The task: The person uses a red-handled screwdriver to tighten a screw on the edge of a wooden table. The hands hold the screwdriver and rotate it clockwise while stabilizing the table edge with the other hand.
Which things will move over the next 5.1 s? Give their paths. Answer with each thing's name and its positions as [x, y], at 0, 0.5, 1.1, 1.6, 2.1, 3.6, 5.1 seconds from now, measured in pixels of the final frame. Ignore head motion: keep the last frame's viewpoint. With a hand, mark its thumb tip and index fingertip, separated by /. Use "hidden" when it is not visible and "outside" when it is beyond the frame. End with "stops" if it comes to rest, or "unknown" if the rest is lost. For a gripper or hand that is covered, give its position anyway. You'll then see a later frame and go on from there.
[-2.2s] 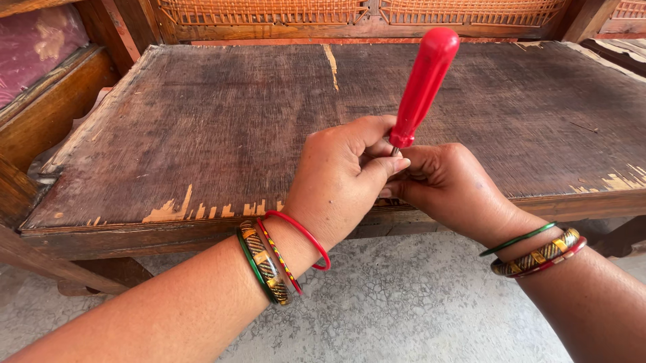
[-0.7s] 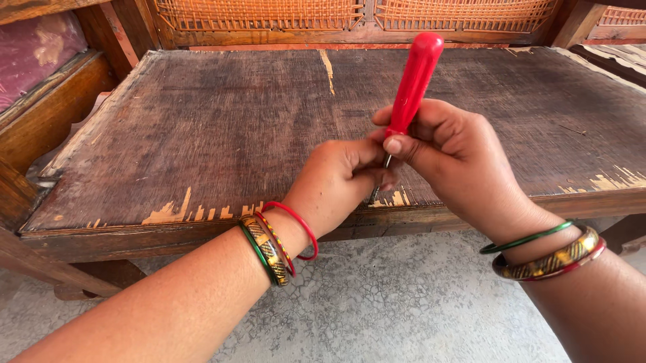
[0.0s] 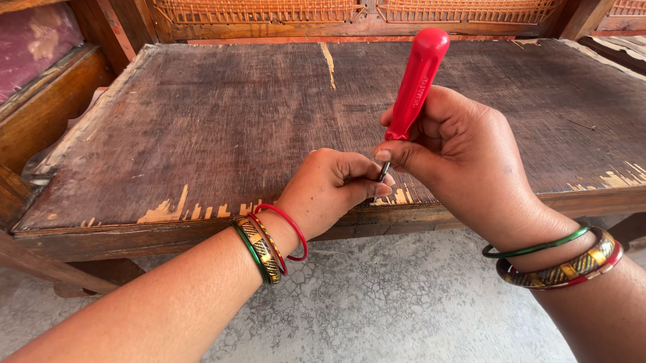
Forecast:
red-handled screwdriver: [412, 98] [416, 95] [426, 100] [433, 101] [413, 104] [405, 101] [443, 98]
left hand: [384, 188]/[387, 184] [380, 191]/[384, 191] [384, 199]/[390, 193] [386, 202]/[392, 196] [384, 200]/[388, 195] [381, 202]/[387, 192] [378, 190]/[387, 187]
right hand: [384, 151]/[391, 125] [396, 141]/[383, 92] [378, 141]/[406, 82] [406, 112]/[423, 55] [400, 116]/[391, 53] [375, 124]/[403, 28] [415, 110]/[450, 36]

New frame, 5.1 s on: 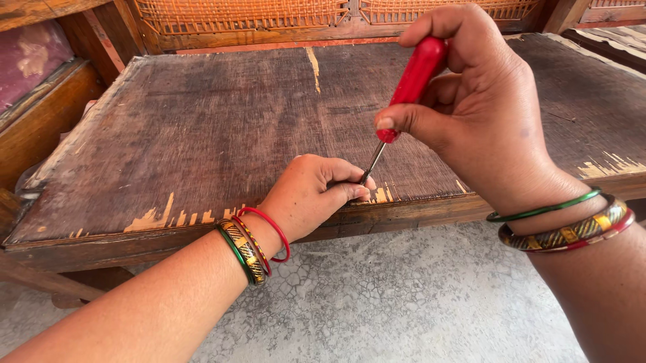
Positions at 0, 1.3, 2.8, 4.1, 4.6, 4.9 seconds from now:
red-handled screwdriver: [408, 97] [386, 93] [387, 95] [362, 99] [361, 103] [365, 93]
right hand: [384, 110]/[409, 38] [359, 119]/[380, 44] [343, 109]/[383, 36] [358, 120]/[352, 28] [333, 131]/[363, 47] [334, 110]/[365, 31]

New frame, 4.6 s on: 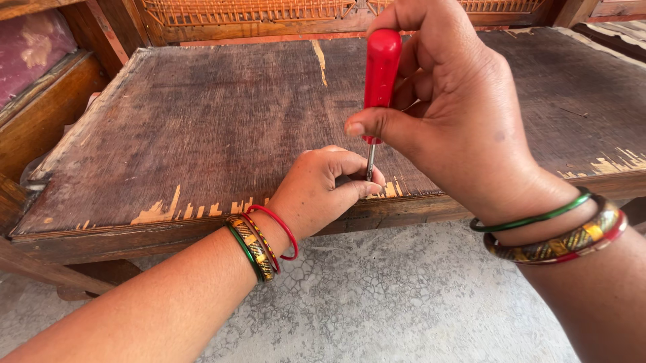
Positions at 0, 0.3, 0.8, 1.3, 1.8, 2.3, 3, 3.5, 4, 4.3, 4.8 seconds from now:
red-handled screwdriver: [378, 91] [384, 81] [379, 85] [391, 84] [390, 83] [371, 85] [377, 87] [389, 88] [388, 86] [385, 90] [387, 85]
right hand: [348, 120]/[382, 31] [350, 98]/[387, 13] [344, 103]/[372, 8] [366, 100]/[387, 28] [356, 96]/[400, 25] [380, 94]/outside [341, 111]/[381, 22] [355, 128]/[382, 55] [373, 136]/[366, 113] [374, 142]/[364, 115] [370, 141]/[368, 96]

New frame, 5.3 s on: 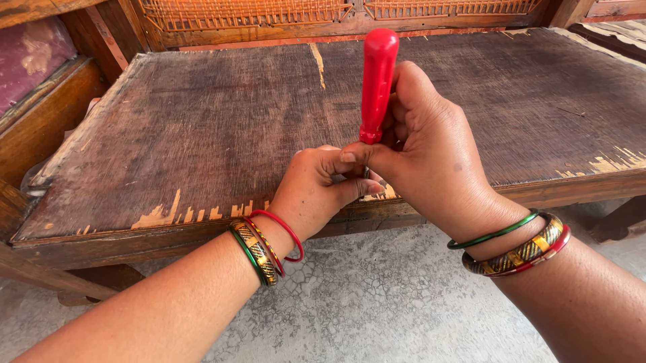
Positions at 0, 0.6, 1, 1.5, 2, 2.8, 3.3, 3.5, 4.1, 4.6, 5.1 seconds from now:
red-handled screwdriver: [374, 98] [371, 92] [365, 94] [365, 93] [375, 88] [394, 89] [391, 86] [394, 85] [382, 93] [381, 88] [375, 91]
right hand: [346, 150]/[374, 105] [374, 126]/[353, 74] [340, 138]/[373, 82] [344, 129]/[382, 79] [370, 119]/[357, 73] [348, 136]/[389, 92] [373, 108]/[373, 62] [371, 99]/[380, 56] [343, 124]/[361, 80] [372, 122]/[367, 80] [333, 126]/[372, 57]

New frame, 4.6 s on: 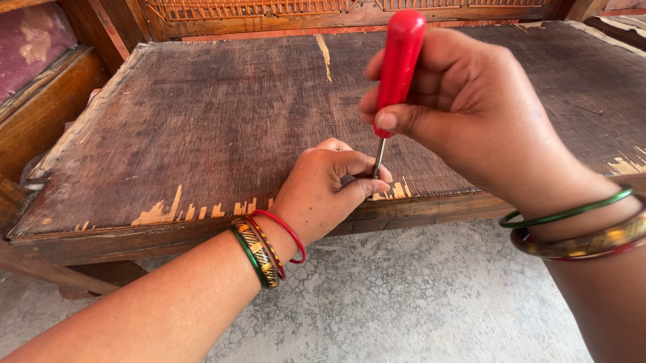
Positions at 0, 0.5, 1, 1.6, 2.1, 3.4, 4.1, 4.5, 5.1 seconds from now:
red-handled screwdriver: [394, 85] [388, 88] [381, 83] [383, 84] [388, 82] [388, 82] [396, 86] [404, 76] [432, 86]
left hand: [383, 186]/[384, 178] [386, 186]/[387, 172] [381, 178]/[389, 166] [379, 184]/[388, 180] [381, 185]/[388, 175] [383, 186]/[386, 186] [383, 185]/[387, 176] [379, 184]/[387, 182] [362, 175]/[376, 150]
right hand: [384, 121]/[379, 77] [344, 125]/[385, 52] [384, 108]/[391, 54] [394, 107]/[377, 43] [359, 117]/[392, 79] [353, 120]/[407, 52] [350, 121]/[382, 57] [369, 108]/[390, 45] [382, 144]/[385, 117]

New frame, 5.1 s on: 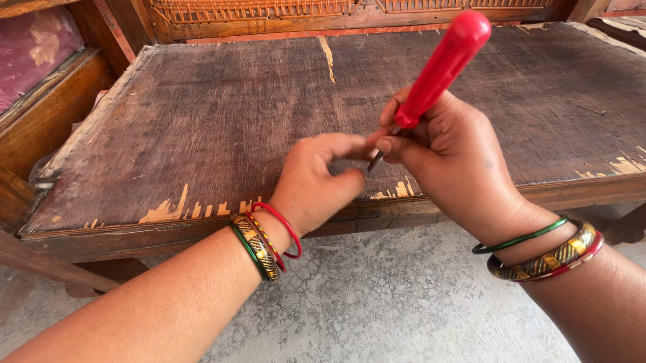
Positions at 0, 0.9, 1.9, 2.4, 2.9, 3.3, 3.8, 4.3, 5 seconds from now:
red-handled screwdriver: [431, 86] [397, 89] [386, 87] [402, 85] [411, 92] [407, 91] [399, 79] [390, 79] [384, 90]
left hand: [362, 172]/[376, 148] [382, 182]/[386, 141] [380, 181]/[383, 166] [381, 187]/[379, 176] [376, 179]/[387, 161] [377, 178]/[386, 165] [379, 186]/[375, 182] [382, 185]/[383, 176] [386, 190]/[387, 183]
right hand: [382, 142]/[386, 115] [369, 155]/[380, 129] [376, 164]/[368, 154] [371, 167]/[374, 149] [367, 167]/[385, 158] [368, 168]/[380, 162] [362, 168]/[383, 160] [384, 134]/[370, 95] [367, 152]/[376, 110]

